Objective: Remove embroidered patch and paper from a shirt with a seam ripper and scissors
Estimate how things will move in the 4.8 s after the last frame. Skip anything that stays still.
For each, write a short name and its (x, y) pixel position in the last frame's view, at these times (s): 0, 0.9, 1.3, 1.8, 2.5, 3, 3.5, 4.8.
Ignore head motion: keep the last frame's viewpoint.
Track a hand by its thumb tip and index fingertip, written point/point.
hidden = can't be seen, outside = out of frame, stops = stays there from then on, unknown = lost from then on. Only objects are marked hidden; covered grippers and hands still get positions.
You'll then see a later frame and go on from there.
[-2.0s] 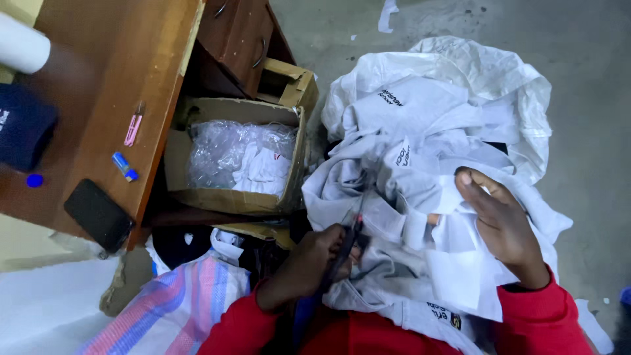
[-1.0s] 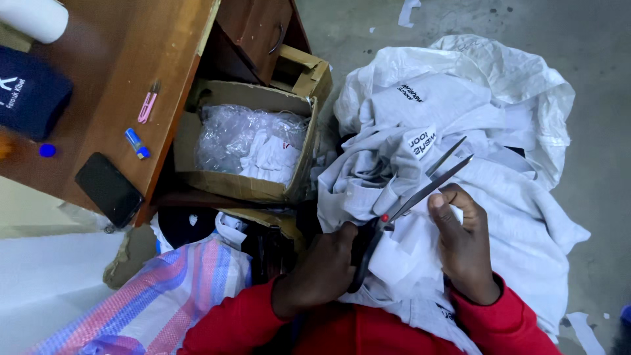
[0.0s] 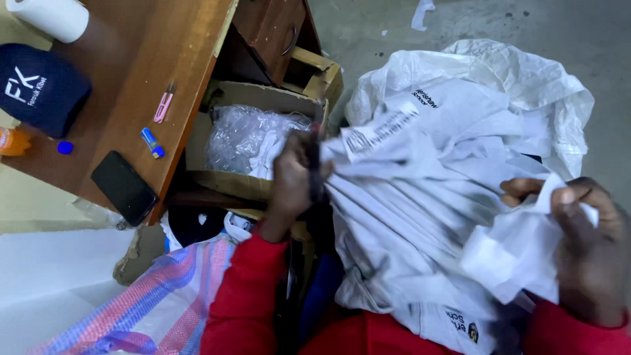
red and black handled scissors: (317, 143) (218, 65) (285, 127) (341, 89) (163, 97) (130, 142) (147, 144) (147, 144)
pink thread snips: (165, 104) (165, 104) (165, 104) (165, 104) (165, 104) (165, 104) (179, 88) (428, 254)
grey school polo shirt: (389, 177) (231, 85) (286, 152) stops
white backing paper: (518, 245) (480, 157) (489, 139) hidden hidden hidden hidden hidden
grey school polo shirt: (454, 108) (454, 108) (454, 108) (454, 108) (435, 132) (430, 154) (431, 152) (474, 170)
left hand: (336, 160)/(318, 144) (219, 78)/(204, 98) (283, 149)/(274, 146) (338, 122)/(324, 117) (185, 133)/(166, 126) (153, 160)/(147, 161) (172, 100)/(178, 102) (428, 262)/(440, 225)
right hand: (557, 196)/(554, 211) (475, 139)/(474, 156) (490, 121)/(495, 135) (565, 48)/(547, 71) (460, 166)/(459, 168) (447, 206)/(454, 219) (442, 217)/(443, 212) (478, 224)/(490, 258)

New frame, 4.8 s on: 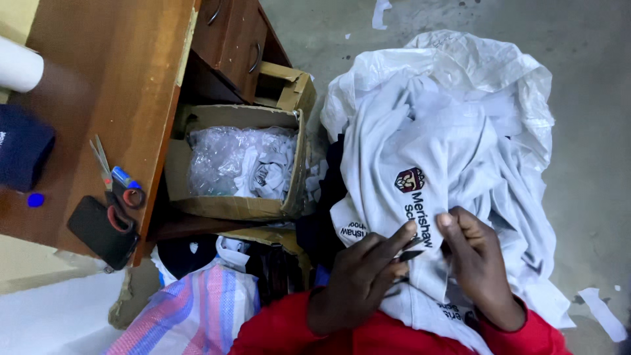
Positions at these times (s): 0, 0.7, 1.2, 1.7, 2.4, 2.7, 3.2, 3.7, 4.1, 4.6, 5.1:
pink thread snips: (402, 256) (415, 253) (419, 253) (415, 249) (413, 245) (413, 244) (413, 244) (409, 244) (410, 244) (410, 248) (418, 250)
grey school polo shirt: (419, 177) (427, 177) (427, 175) (427, 175) (427, 175) (428, 177) (429, 176) (429, 177) (428, 178) (426, 180) (432, 184)
left hand: (402, 265)/(408, 227) (421, 260)/(412, 234) (422, 263)/(415, 236) (421, 259)/(411, 232) (412, 256)/(407, 233) (412, 257)/(406, 233) (412, 254)/(408, 231) (404, 256)/(402, 234) (407, 254)/(406, 231) (406, 258)/(405, 232) (417, 252)/(427, 233)
right hand: (446, 219)/(462, 250) (455, 205)/(460, 238) (455, 203)/(464, 238) (454, 202)/(465, 237) (454, 207)/(462, 241) (452, 209)/(462, 242) (453, 209)/(462, 243) (453, 210)/(464, 243) (450, 212)/(461, 245) (446, 217)/(454, 245) (460, 214)/(446, 191)

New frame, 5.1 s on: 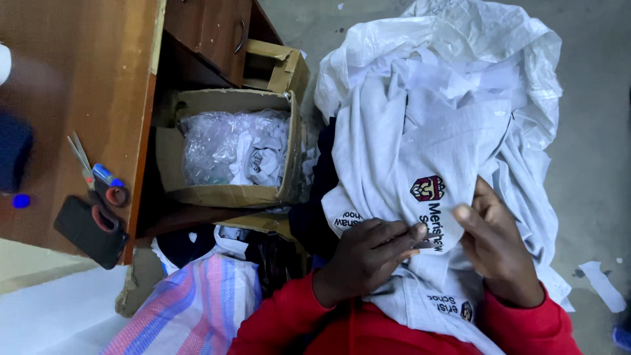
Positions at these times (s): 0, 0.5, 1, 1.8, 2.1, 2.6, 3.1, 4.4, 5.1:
pink thread snips: (414, 246) (400, 245) (399, 232) (397, 227) (399, 225) (398, 227) (399, 225) stops
grey school polo shirt: (430, 173) (429, 184) stops
left hand: (413, 248)/(422, 229) (399, 253)/(396, 233) (391, 241)/(393, 224) (392, 237)/(395, 211) (393, 238)/(398, 212) (392, 237)/(399, 211) (395, 236)/(398, 209) (393, 236)/(400, 212) (385, 233)/(401, 212)
right hand: (458, 208)/(444, 181) (434, 226)/(442, 238) (434, 227)/(428, 214) (429, 230)/(420, 224) (429, 232)/(422, 221) (430, 231)/(426, 231) (429, 230)/(430, 240) (428, 228)/(426, 227) (427, 228)/(428, 234)

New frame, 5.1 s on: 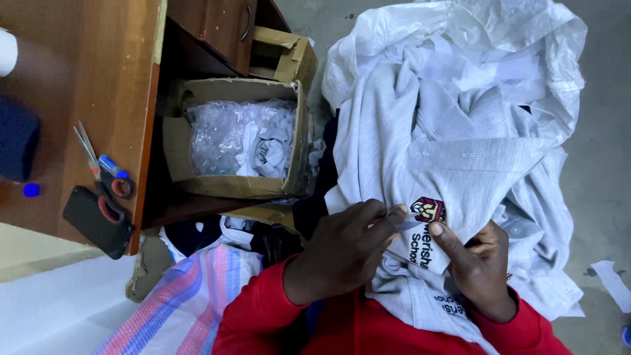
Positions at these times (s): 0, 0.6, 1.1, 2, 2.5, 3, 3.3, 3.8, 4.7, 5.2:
left hand: (389, 233)/(406, 212) (397, 239)/(408, 210) (393, 236)/(406, 211) (401, 237)/(411, 209) (389, 234)/(409, 211) (400, 236)/(406, 206) stops
right hand: (433, 227)/(435, 233) (434, 227)/(428, 218) (434, 226)/(431, 219) (435, 225)/(431, 214) (434, 228)/(430, 215) (433, 228)/(431, 223) (433, 226)/(432, 233) (435, 226)/(431, 220) (435, 227)/(433, 213) (433, 229)/(432, 220)

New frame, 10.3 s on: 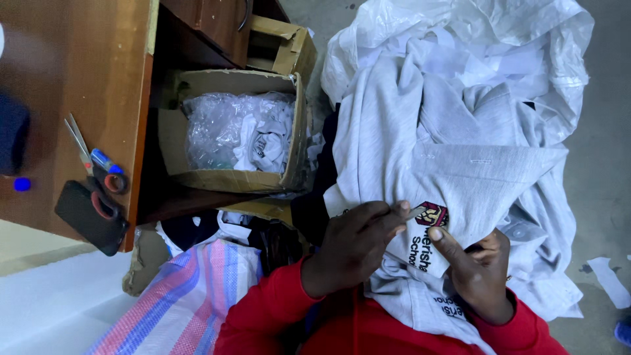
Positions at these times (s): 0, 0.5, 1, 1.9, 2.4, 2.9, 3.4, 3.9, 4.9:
pink thread snips: (411, 214) (405, 220) (406, 220) (404, 219) (406, 219) (406, 218) (409, 218) (409, 213) (425, 229)
left hand: (400, 227)/(409, 209) (399, 231)/(407, 200) (398, 229)/(410, 198) (396, 229)/(410, 198) (397, 230)/(410, 198) (397, 229)/(410, 198) (399, 232)/(410, 198) (399, 225)/(412, 204) (419, 248)/(421, 216)

